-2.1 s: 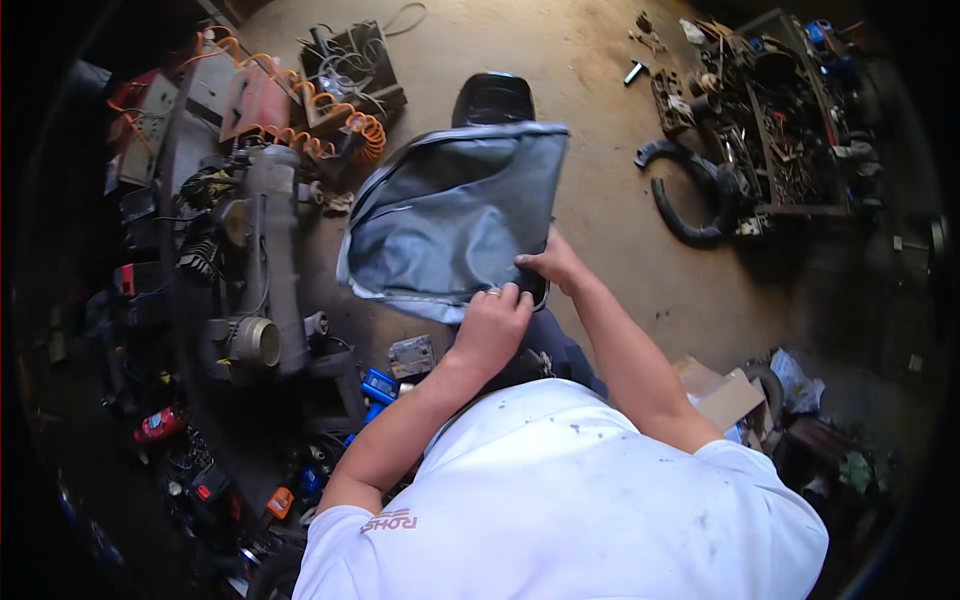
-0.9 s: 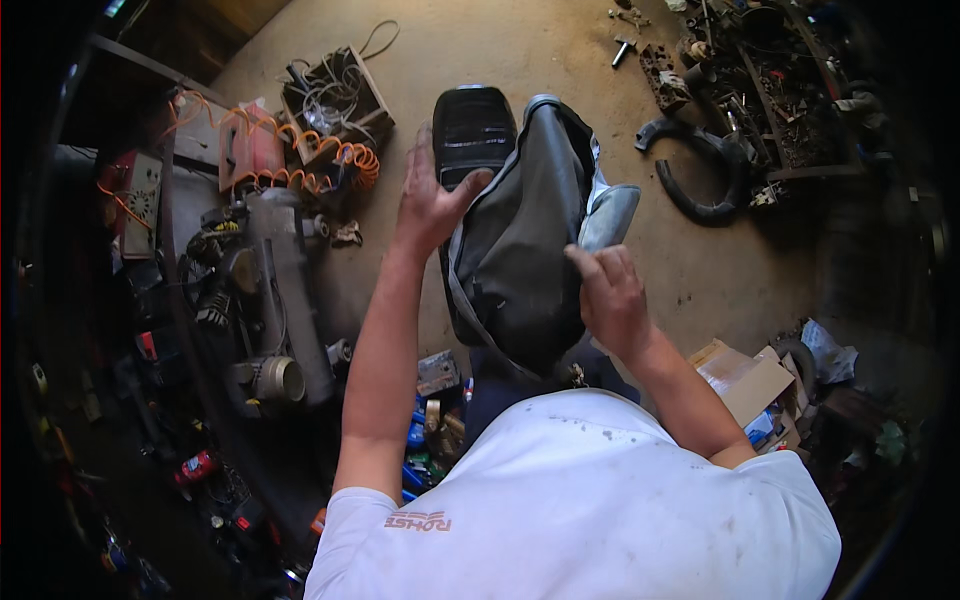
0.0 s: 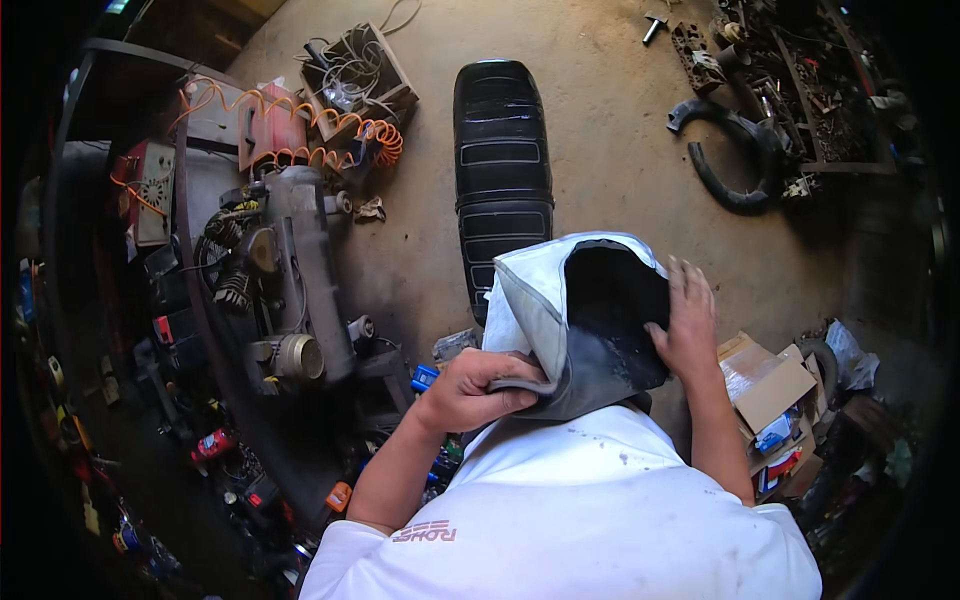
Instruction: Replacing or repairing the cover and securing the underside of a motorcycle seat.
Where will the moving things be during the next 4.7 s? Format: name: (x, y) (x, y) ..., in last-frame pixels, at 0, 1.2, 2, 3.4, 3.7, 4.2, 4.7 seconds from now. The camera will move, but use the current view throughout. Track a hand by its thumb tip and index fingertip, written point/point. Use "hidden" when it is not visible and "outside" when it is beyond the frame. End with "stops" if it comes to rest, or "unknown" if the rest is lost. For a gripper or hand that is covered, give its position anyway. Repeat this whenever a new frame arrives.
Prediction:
black vinyl seat cover with grey lining: (578, 322) (496, 364) (538, 408) (549, 345) (526, 375) (500, 369) (484, 123)
left hand: (532, 407)/(539, 390) (396, 329)/(399, 298) (497, 330)/(513, 321) (416, 365)/(453, 351) (344, 300)/(421, 264) (343, 367)/(365, 330) (401, 68)/(401, 81)
right hand: (660, 320)/(681, 263) (565, 364)/(557, 336) (650, 412)/(576, 351) (643, 295)/(620, 259) (680, 348)/(580, 274) (666, 338)/(596, 240) (552, 57)/(542, 46)

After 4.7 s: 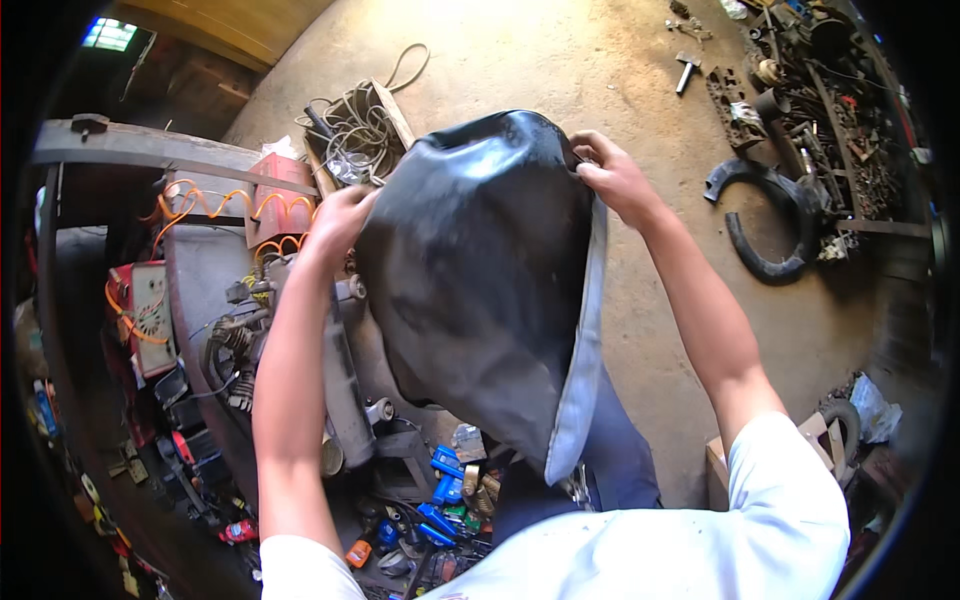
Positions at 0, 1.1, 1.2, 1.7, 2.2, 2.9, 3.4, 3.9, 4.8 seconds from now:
black vinyl seat cover with grey lining: (483, 277) (523, 328) (527, 336) (515, 348) (520, 361) (511, 374) (506, 368) (508, 360) (519, 344)
left hand: (373, 198)/(377, 209) (460, 406)/(464, 406) (459, 430)/(462, 430) (473, 444)/(480, 438) (491, 482)/(497, 470) (485, 450)/(474, 447) (497, 461)/(497, 462) stops
right hand: (573, 175)/(560, 152) (587, 409)/(587, 400) (587, 415)/(586, 416) (564, 407)/(564, 419) (554, 434)/(552, 431) (552, 452)/(551, 451) (547, 455)/(548, 454) (552, 459)/(552, 458) (579, 403)/(573, 409)

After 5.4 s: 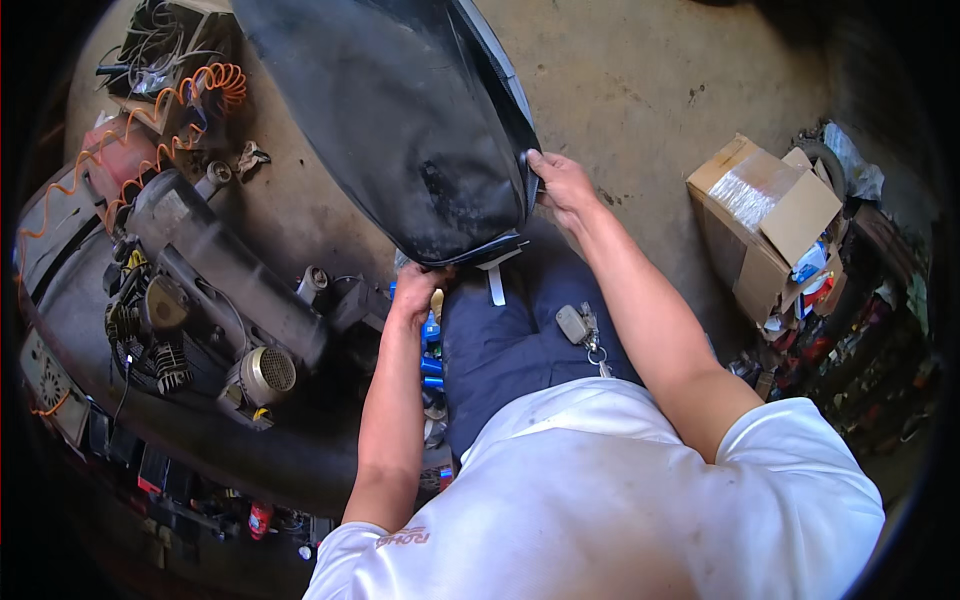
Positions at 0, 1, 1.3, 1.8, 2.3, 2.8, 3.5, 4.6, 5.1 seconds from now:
black vinyl seat cover with grey lining: (413, 120) (431, 137) (425, 135) (424, 134) (421, 131) (376, 116) (382, 110) (361, 66) (393, 58)
black motorcycle seat: (413, 120) (431, 137) (425, 135) (424, 134) (421, 131) (376, 116) (382, 110) (361, 66) (393, 58)
left hand: (451, 268)/(454, 262) (396, 227)/(408, 216) (389, 220)/(402, 220) (363, 192)/(396, 181) (378, 182)/(398, 177) (379, 170)/(395, 158) (344, 88)/(278, 90) (275, 84)/(308, 78) (299, 94)/(328, 105)
right hand: (529, 153)/(520, 162) (540, 166)/(519, 172) (538, 160)/(522, 169) (543, 166)/(519, 179) (530, 151)/(501, 162) (521, 146)/(496, 163) (504, 139)/(488, 169) (464, 21)/(469, 54) (473, 57)/(465, 93)

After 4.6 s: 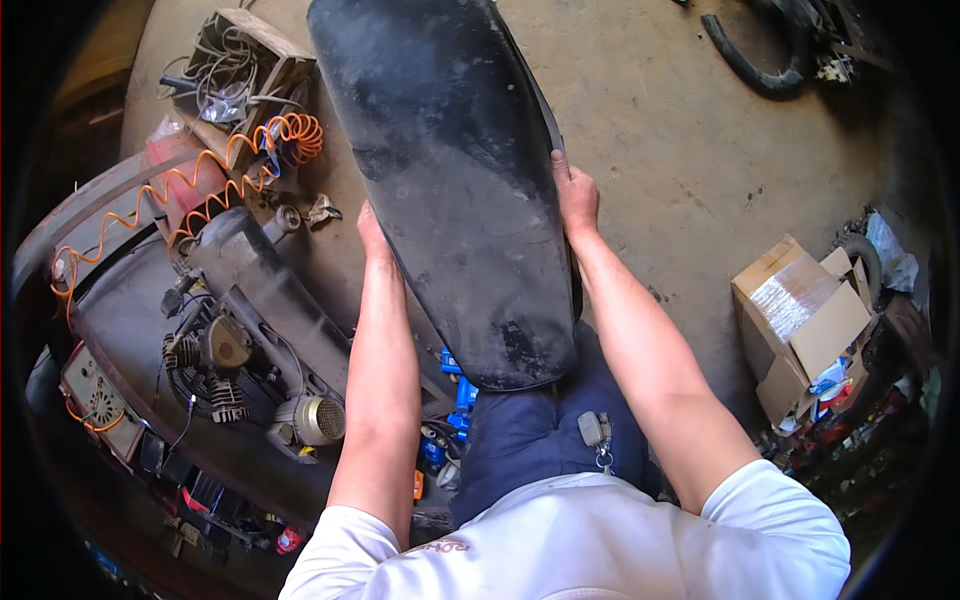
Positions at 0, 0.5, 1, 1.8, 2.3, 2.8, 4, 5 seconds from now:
black vinyl seat cover with grey lining: (458, 180) (484, 160) (454, 136) (447, 150) (446, 140) (463, 151) (498, 140) (522, 209)
black motorcycle seat: (458, 180) (484, 160) (454, 136) (447, 150) (446, 140) (463, 151) (498, 140) (522, 209)
left hand: (369, 182)/(402, 178) (389, 185)/(417, 199) (337, 94)/(362, 88) (363, 83)/(376, 78) (359, 86)/(373, 81) (356, 127)/(377, 135) (404, 200)/(424, 206) (457, 290)/(475, 288)
right hand: (562, 150)/(561, 178) (562, 172)/(549, 204) (518, 30)/(523, 33) (478, 34)/(468, 47) outside/(461, 29) (532, 88)/(523, 101) (559, 130)/(550, 133) (586, 213)/(580, 207)

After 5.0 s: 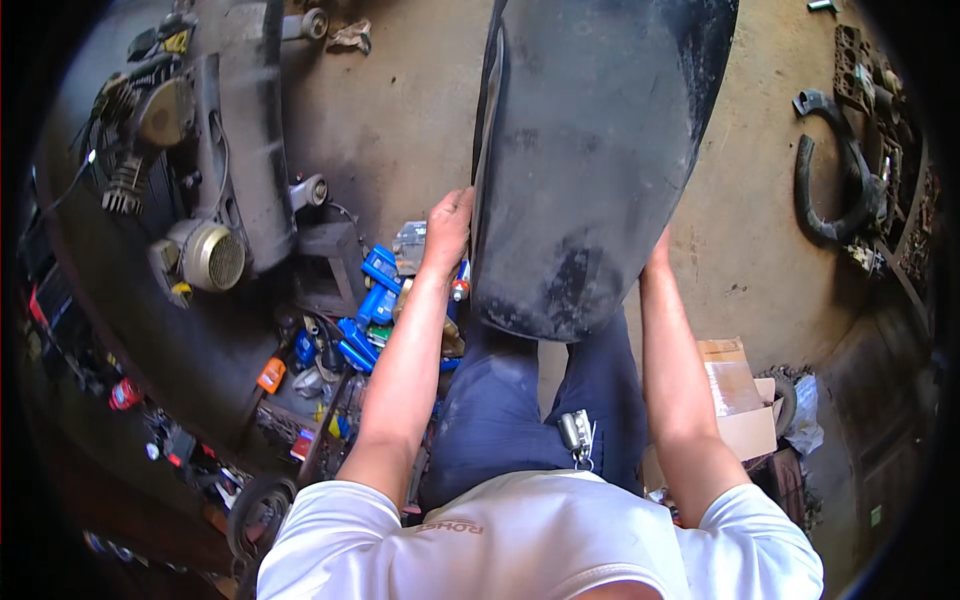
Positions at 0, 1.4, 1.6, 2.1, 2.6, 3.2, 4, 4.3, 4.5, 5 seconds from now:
black vinyl seat cover with grey lining: (588, 150) (598, 70) (586, 75) (336, 52) (420, 12) outside outside outside outside outside
black motorcycle seat: (588, 150) (598, 70) (586, 75) (336, 52) (625, 51) (583, 70) (594, 75) (591, 67) (594, 76) (617, 80)
left hand: (468, 183)/(483, 195) outside outside/(511, 7) (253, 59)/(318, 33) (378, 37)/(435, 23) (470, 19)/(452, 3) outside outside outside (685, 1)/outside
right hand: (641, 195)/(630, 188) (676, 151)/(631, 133) (668, 168)/(626, 134) (416, 196)/(397, 129) (502, 214)/(515, 180) (623, 128)/(638, 87) outside outside outside outside

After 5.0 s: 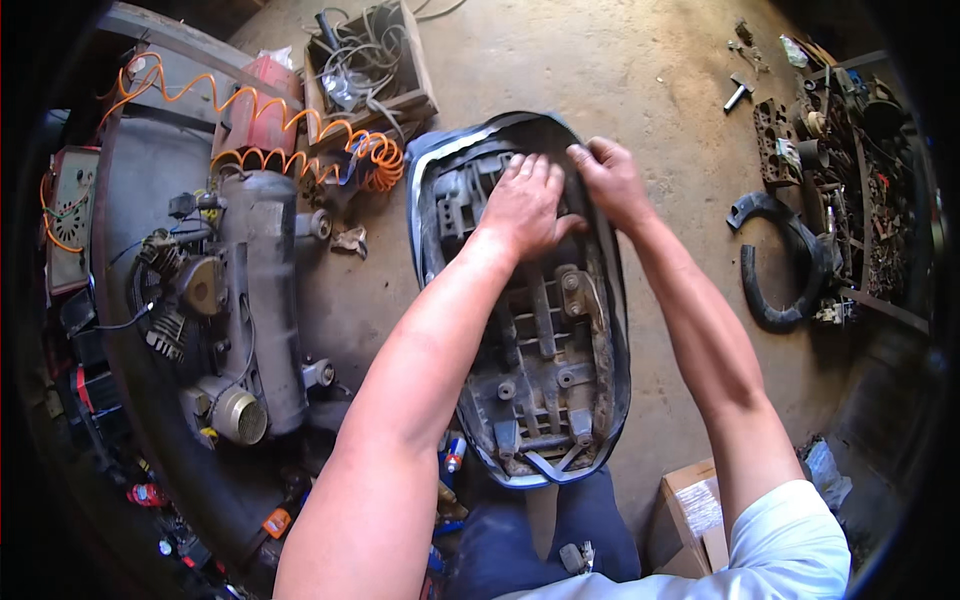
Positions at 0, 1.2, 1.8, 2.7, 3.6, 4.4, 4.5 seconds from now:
black vinyl seat cover with grey lining: (495, 132) (459, 146) (619, 324) (585, 297) (597, 387) (526, 473) (528, 483)
black motorcycle seat: (533, 307) (524, 316) (517, 333) (501, 318) (517, 356) (536, 381) (537, 391)
left hand: (578, 220)/(552, 161) (571, 223)/(542, 180) (561, 201)/(539, 157) (555, 208)/(579, 200) (558, 210)/(566, 203) (476, 457)/(478, 449) (504, 482)/(506, 473)
right hand: (571, 147)/(581, 164) (516, 142)/(509, 139) (601, 358)/(601, 342) (580, 372)/(585, 353) (588, 436)/(600, 429) (557, 477)/(559, 468) (572, 479)/(566, 471)

